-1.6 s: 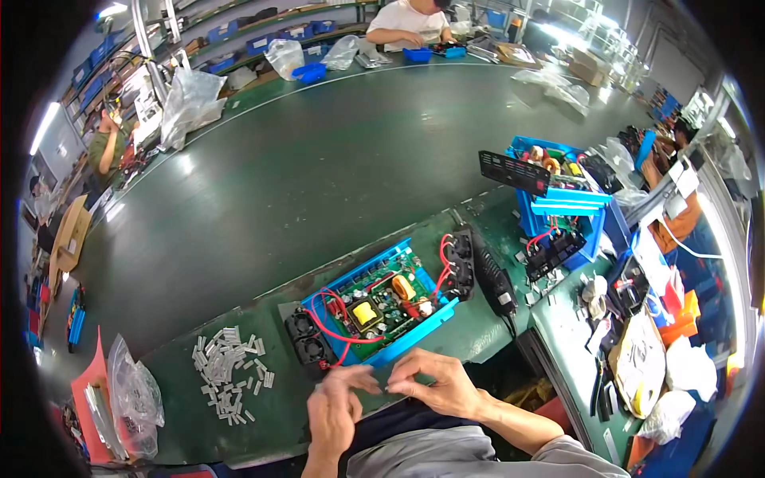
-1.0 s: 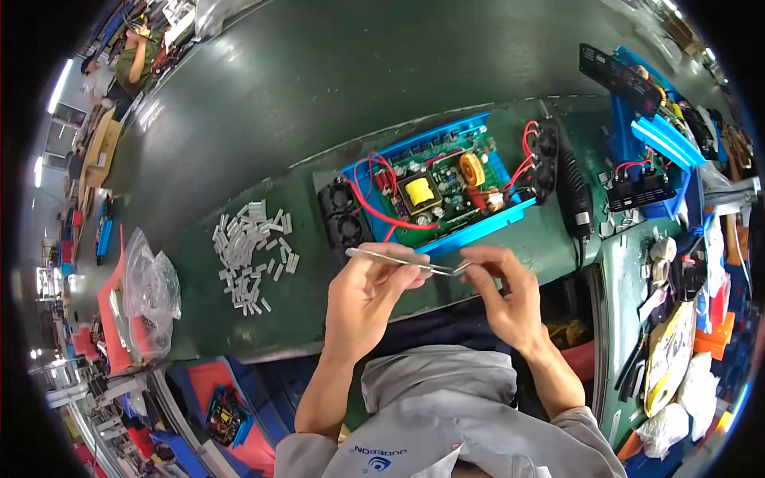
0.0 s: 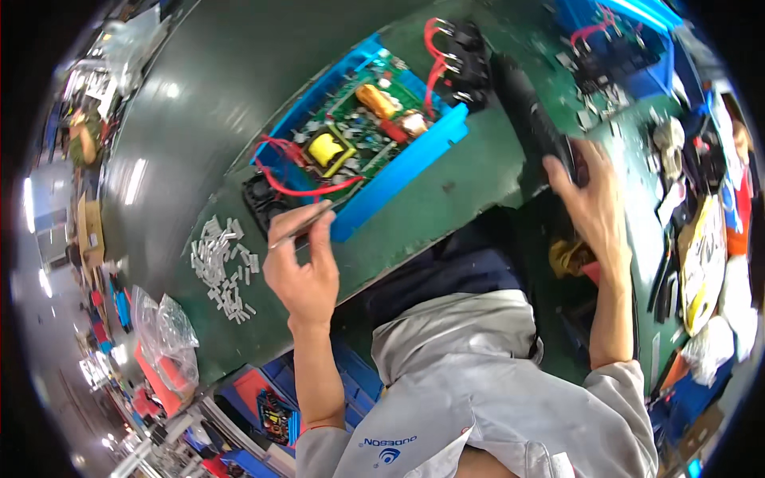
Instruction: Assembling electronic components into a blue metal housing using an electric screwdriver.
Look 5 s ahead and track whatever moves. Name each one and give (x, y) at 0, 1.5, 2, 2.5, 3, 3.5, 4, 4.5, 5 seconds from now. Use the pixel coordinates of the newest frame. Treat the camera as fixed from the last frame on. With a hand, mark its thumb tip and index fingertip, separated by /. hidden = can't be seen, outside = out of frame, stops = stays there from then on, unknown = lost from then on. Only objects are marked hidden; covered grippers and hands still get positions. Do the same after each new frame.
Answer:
blue metal housing with circuit board and wired end panels: (356, 137) (356, 137) (356, 137) (356, 137) (356, 137) (356, 137) (376, 135) (409, 140) (397, 153)
black electric screwdriver: (532, 119) (445, 272) (448, 272) (438, 271) (435, 269) (447, 270) (525, 241) (542, 69) (542, 69)
metal tweezers: (304, 226) (328, 220) (334, 226) (360, 238) (385, 249) (373, 244) (345, 71) (313, 149) (274, 214)
small metal clamp strip: (341, 202) (355, 194) (359, 193) hidden hidden hidden hidden hidden hidden
left hand: (323, 214)/(312, 215) (339, 212)/(324, 212) (353, 213)/(334, 202) (311, 231)/(304, 213) (354, 236)/(351, 199) (354, 228)/(350, 209) (328, 84)/(312, 98) (325, 140)/(354, 186) (344, 205)/(403, 226)
right hand: (550, 166)/(567, 141) (487, 266)/(450, 302) (502, 268)/(449, 310) (467, 316)/(457, 308) (495, 281)/(460, 302) (499, 272)/(460, 296) (565, 260)/(529, 256) (560, 199)/(552, 188) (541, 164)/(551, 122)

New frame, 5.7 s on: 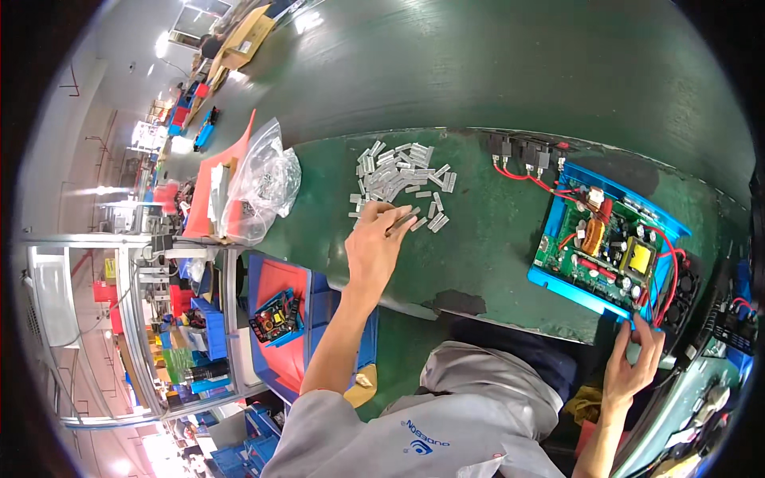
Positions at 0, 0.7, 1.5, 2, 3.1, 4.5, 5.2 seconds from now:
black electric screwdriver: (712, 305) (712, 305) (712, 305) (704, 331) (603, 375) (603, 388) (604, 384)
metal tweezers: (400, 222) (541, 335) (580, 299) (579, 257) (614, 256) (588, 302) (576, 308)
small metal clamp strip: hidden (573, 357) (610, 334) (605, 279) (617, 259) (624, 297) hidden
left hand: (407, 220)/(406, 211) (559, 338)/(554, 349) (587, 313)/(589, 296) (587, 265)/(589, 256) (612, 253)/(614, 237) (601, 300)/(615, 288) (603, 304)/(620, 292)
right hand: (628, 326)/(637, 315) (560, 365)/(574, 351) (613, 335)/(613, 320) (679, 341)/(704, 336) (552, 399)/(580, 373) (598, 407)/(543, 406) (574, 430)/(546, 400)

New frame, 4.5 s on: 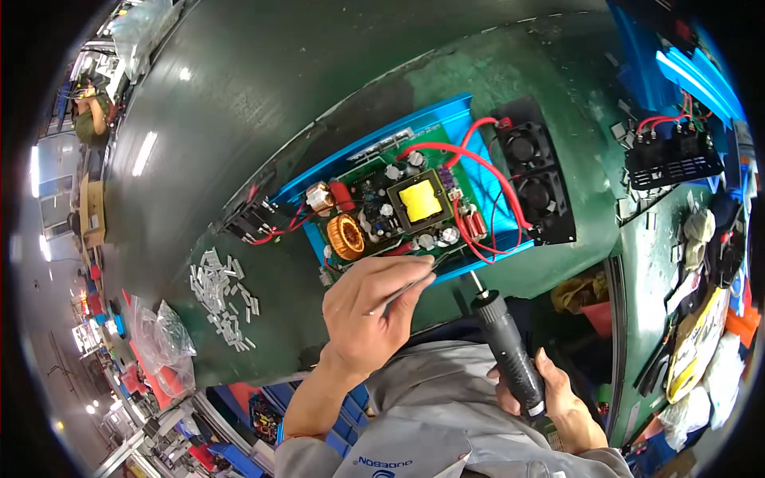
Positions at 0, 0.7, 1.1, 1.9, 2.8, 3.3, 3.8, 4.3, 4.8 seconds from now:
black electric screwdriver: (508, 350) (502, 352) (496, 351) (524, 321) (443, 347) (449, 357) stops
metal tweezers: (400, 294) (372, 326) (442, 321) (329, 302) (301, 313) stops
small metal clamp strip: hidden hidden hidden hidden (274, 252) (355, 251) (362, 248) (382, 263) (387, 260)
left hand: (423, 275)/(415, 264) (409, 294)/(406, 277) (432, 290)/(442, 255) (332, 289)/(312, 277) (267, 269)/(268, 248) (345, 257)/(341, 245) (340, 253)/(344, 244) (364, 266)/(362, 258) (357, 289)/(375, 274)
right hand: (543, 344)/(484, 374) (521, 390)/(481, 368) (540, 355)/(477, 362) (563, 330)/(527, 313) (477, 360)/(461, 337) (469, 362)/(451, 338) (477, 344)/(434, 349) (480, 351)/(433, 362) (488, 352)/(435, 367)

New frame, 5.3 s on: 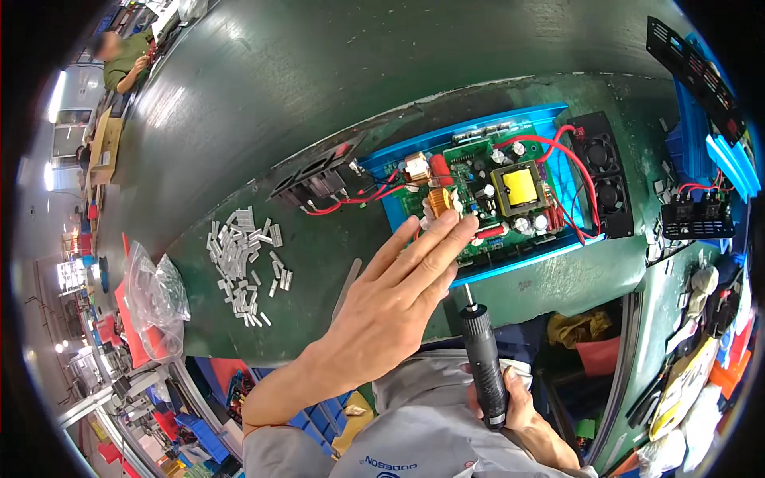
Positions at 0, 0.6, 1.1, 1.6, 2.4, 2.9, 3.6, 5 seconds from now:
black electric screwdriver: (483, 362) (526, 343) (504, 349) (485, 344) (479, 339) (486, 356) (502, 357) (508, 341)
small metal clamp strip: hidden hidden hidden hidden (464, 242) (475, 250) (485, 253) hidden
left hand: (437, 296)/(448, 271) (299, 284)/(283, 264) (263, 270)/(255, 267) (253, 254)/(251, 257) (447, 246)/(457, 232) (452, 256)/(457, 248) (466, 260)/(467, 252) (462, 286)/(467, 254)
right hand: (514, 366)/(459, 369) (550, 358)/(512, 347) (530, 369)/(494, 355) (509, 370)/(492, 347) (513, 363)/(484, 344) (519, 359)/(471, 368) (535, 359)/(470, 369) (496, 377)/(519, 343)

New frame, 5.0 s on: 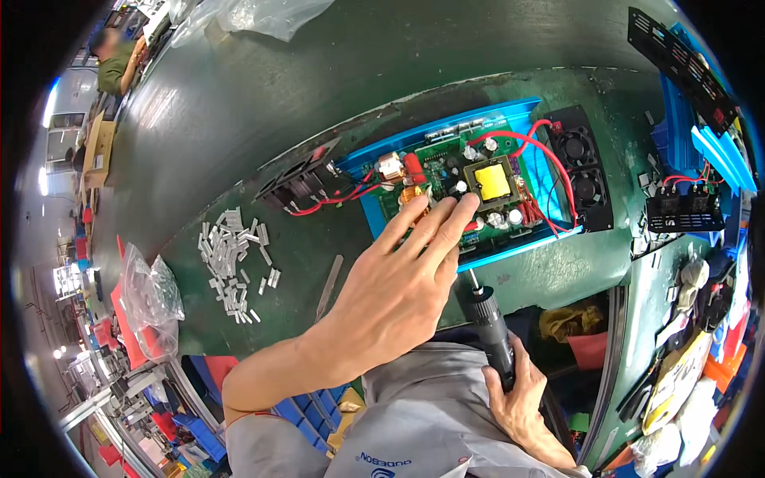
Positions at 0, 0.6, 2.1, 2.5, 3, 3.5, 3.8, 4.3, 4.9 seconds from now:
black electric screwdriver: (494, 335) (488, 357) (495, 343) (484, 330) (481, 326) (488, 336) (492, 335) (508, 339) (509, 346)
small metal clamp strip: hidden hidden hidden (358, 211) (473, 223) hidden hidden hidden hidden
left hand: (441, 280)/(445, 248) (440, 288)/(453, 254) (239, 274)/(235, 273) (341, 219)/(338, 201) (459, 225)/(462, 214) (471, 249)/(468, 239) (473, 248)/(471, 237) (478, 244)/(475, 236) (469, 274)/(482, 251)
right hand: (482, 370)/(505, 337) (514, 353)/(450, 372) (518, 363)/(489, 351) (509, 360)/(490, 339) (506, 355)/(488, 338) (520, 338)/(466, 346) (525, 333)/(466, 344) (539, 337)/(478, 352) (540, 346)/(478, 356)

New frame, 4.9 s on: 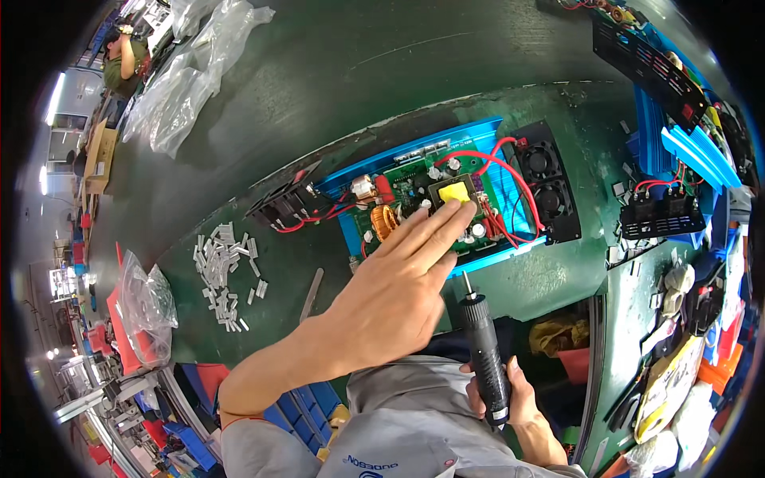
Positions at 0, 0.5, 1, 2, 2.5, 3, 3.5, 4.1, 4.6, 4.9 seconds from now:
blue metal housing with circuit board and wired end panels: (430, 206) (424, 91) (217, 90) stops
black electric screwdriver: (485, 356) (509, 341) (569, 186) stops
blue metal housing with circuit board and wired end panels: (610, 12) (610, 12) (610, 12) hidden hidden hidden (483, 121) (460, 213) (405, 228) (405, 228)
left hand: (436, 285)/(448, 263) (410, 132)/(408, 101) (432, 200)/(433, 182) (449, 209)/(449, 199) (470, 193)/(457, 174) (375, 104)/(328, 84) (270, 144)/(271, 130) (297, 287)/(281, 263) (297, 298)/(290, 287) (262, 275)/(261, 260)
right hand: (516, 355)/(456, 366) (541, 339)/(492, 333) (597, 180)/(616, 152) (492, 41)/(491, 47) (375, 94)/(373, 103) unknown

